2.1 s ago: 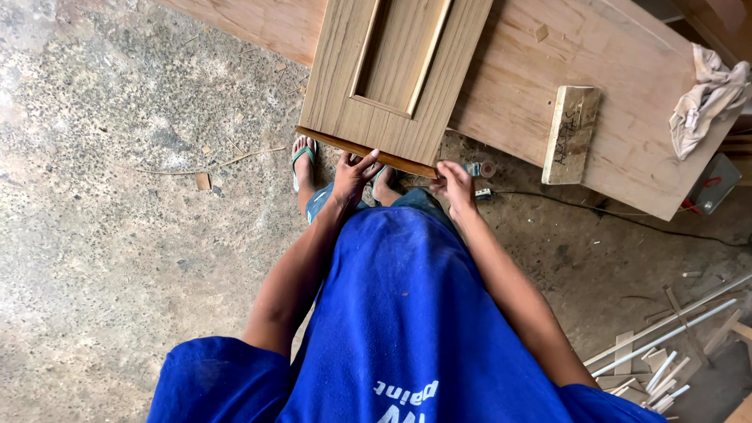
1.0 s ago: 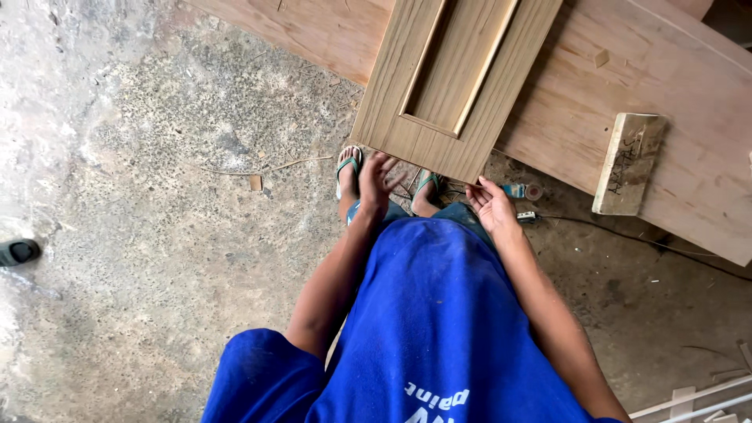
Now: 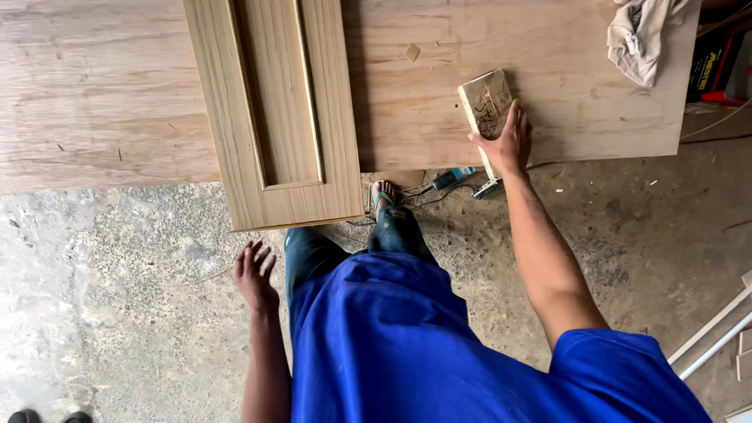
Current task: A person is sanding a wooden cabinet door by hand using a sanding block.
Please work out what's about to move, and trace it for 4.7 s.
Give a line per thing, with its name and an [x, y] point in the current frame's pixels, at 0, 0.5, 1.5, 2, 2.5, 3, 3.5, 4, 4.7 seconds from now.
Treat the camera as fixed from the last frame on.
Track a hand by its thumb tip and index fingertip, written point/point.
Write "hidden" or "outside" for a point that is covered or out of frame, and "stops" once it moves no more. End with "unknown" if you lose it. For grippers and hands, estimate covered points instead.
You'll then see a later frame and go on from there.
wooden sanding block: [491, 120] [398, 150] [236, 285] [304, 255] [296, 238] [281, 238] [275, 239] [266, 241] [300, 230]
left hand: [249, 247]/[250, 241] [275, 154]/[279, 141] [185, 271]/[199, 259] [291, 175]/[301, 142] [302, 173]/[316, 140] stops
right hand: [469, 138]/[518, 103] [374, 177]/[423, 125] [246, 320]/[263, 307] [294, 254]/[307, 256] [304, 236]/[320, 236] [293, 235]/[310, 241] [288, 237]/[297, 243] [275, 244]/[284, 246] [291, 237]/[297, 239]

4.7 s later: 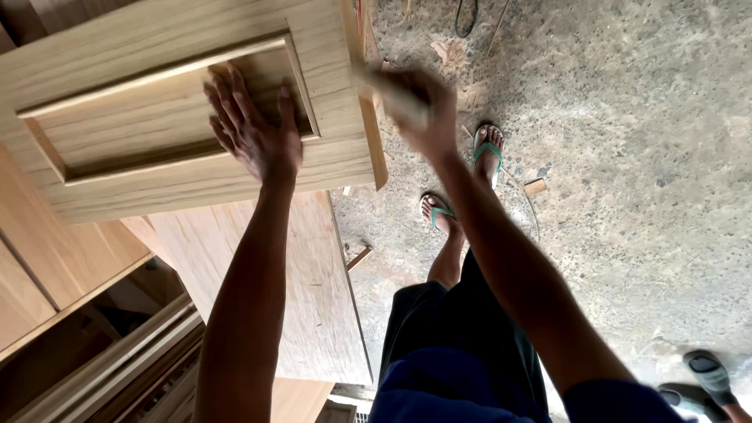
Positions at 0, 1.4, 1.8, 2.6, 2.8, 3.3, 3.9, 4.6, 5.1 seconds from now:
wooden sanding block: [394, 94] [398, 120] outside outside [395, 118] [397, 149] outside [395, 153] hidden
left hand: [287, 87]/[228, 68] [179, 188]/[155, 203] [182, 186]/[157, 200] stops
right hand: [389, 105]/[387, 94] [383, 111]/[389, 91] outside outside [386, 118]/[388, 102] [392, 149]/[393, 122] outside [368, 160]/[359, 145] unknown

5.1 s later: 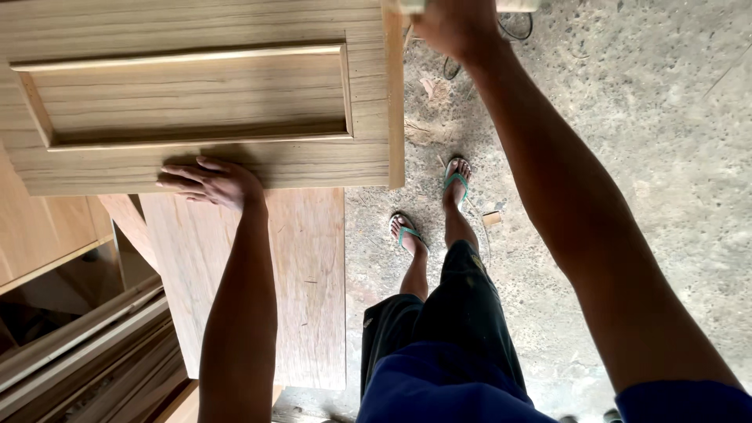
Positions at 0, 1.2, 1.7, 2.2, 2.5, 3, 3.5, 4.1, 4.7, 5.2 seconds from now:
wooden sanding block: hidden [453, 15] [446, 183] outside [448, 185] [451, 219] [443, 47] [439, 51] outside [453, 46]
paneled wooden cabinet door: [188, 96] [188, 96] [188, 96] [188, 96] [188, 96] [199, 91] [207, 94] [207, 99] [207, 95] [208, 93]
thin wood veneer edge strip: [395, 88] [395, 88] [395, 88] [395, 88] [395, 88] [396, 77] [398, 67] [400, 65] stops
left hand: [197, 159]/[163, 167] [198, 155]/[164, 164] [201, 157]/[164, 166] [199, 160]/[165, 169] [207, 158]/[171, 167] [205, 144]/[167, 161] [218, 131]/[169, 168] [216, 137]/[168, 163] [213, 134]/[166, 162] [216, 128]/[169, 160]

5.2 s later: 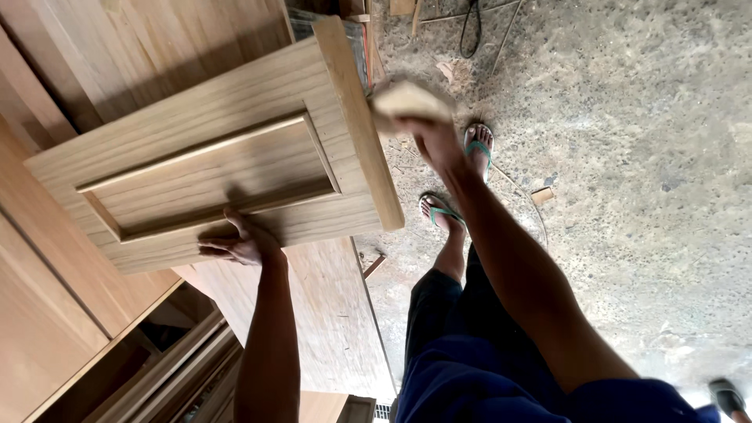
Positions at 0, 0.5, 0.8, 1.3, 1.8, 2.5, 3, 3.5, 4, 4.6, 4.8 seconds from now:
wooden sanding block: [410, 106] [425, 162] [413, 119] [421, 153] [413, 194] [369, 211] [372, 223] [375, 215] [373, 195] [312, 47] [339, 132]
paneled wooden cabinet door: [214, 176] [215, 172] [212, 169] [215, 170] [207, 175] [188, 186] [189, 191] [193, 190] [194, 190] stops
thin wood veneer edge strip: [361, 125] [365, 136] [363, 135] [363, 131] [348, 126] [331, 107] [337, 120] [338, 116] [334, 107] [360, 170] [315, 63]
right hand: [389, 106]/[399, 95] [412, 165]/[431, 176] [408, 151]/[417, 125] [414, 179]/[417, 156] [389, 175]/[437, 124] [337, 195]/[359, 135] [338, 189]/[362, 127] [339, 187]/[363, 126] [331, 167]/[360, 107] [287, 66]/[310, 14] [316, 135]/[337, 81]

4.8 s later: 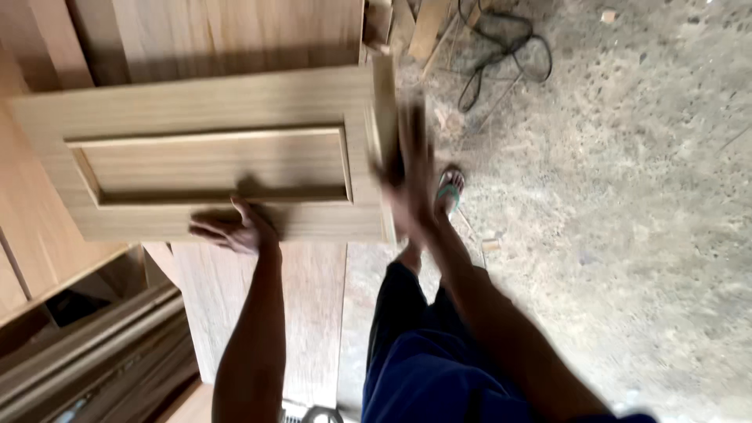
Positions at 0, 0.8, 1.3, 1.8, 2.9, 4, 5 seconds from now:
wooden sanding block: [392, 159] [391, 90] [393, 102] [392, 96] [392, 100] [396, 167] [391, 144]
thin wood veneer edge strip: [384, 94] [390, 202] [391, 209] [393, 201] [395, 199] [388, 207] [396, 204]
right hand: [370, 154]/[407, 118] [363, 101]/[402, 53] [368, 106]/[404, 57] [370, 96]/[398, 60] [360, 99]/[397, 46] [376, 162]/[410, 131] [367, 138]/[396, 101]

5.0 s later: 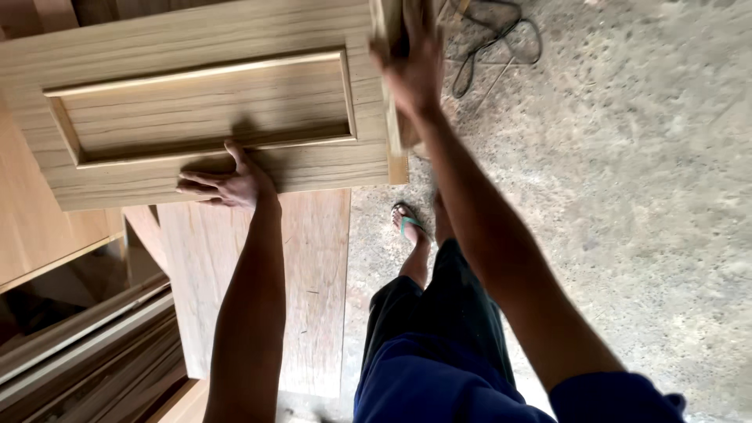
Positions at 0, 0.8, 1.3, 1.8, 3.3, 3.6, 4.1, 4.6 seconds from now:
wooden sanding block: [399, 65] [543, 306] [528, 55] [408, 1] outside [382, 63] outside [387, 121]
paneled wooden cabinet door: [206, 109] [189, 127] stops
thin wood veneer edge strip: [398, 167] [403, 64] [403, 64] [423, 92] [423, 94] [424, 119] [413, 88] [419, 214]
left hand: [229, 140]/[182, 172] [395, 165]/[369, 152] [434, 150]/[421, 141] [423, 169]/[424, 187] [418, 173]/[417, 182] [419, 178]/[418, 185] [417, 177]/[416, 186] [434, 254]/[431, 256]
right hand: [373, 61]/[405, 10] [580, 275]/[511, 265] [517, 96]/[529, 21] [451, 63]/[405, 13] [435, 72]/[391, 38] [436, 89]/[395, 57] [437, 55]/[385, 30] [447, 128]/[399, 125]

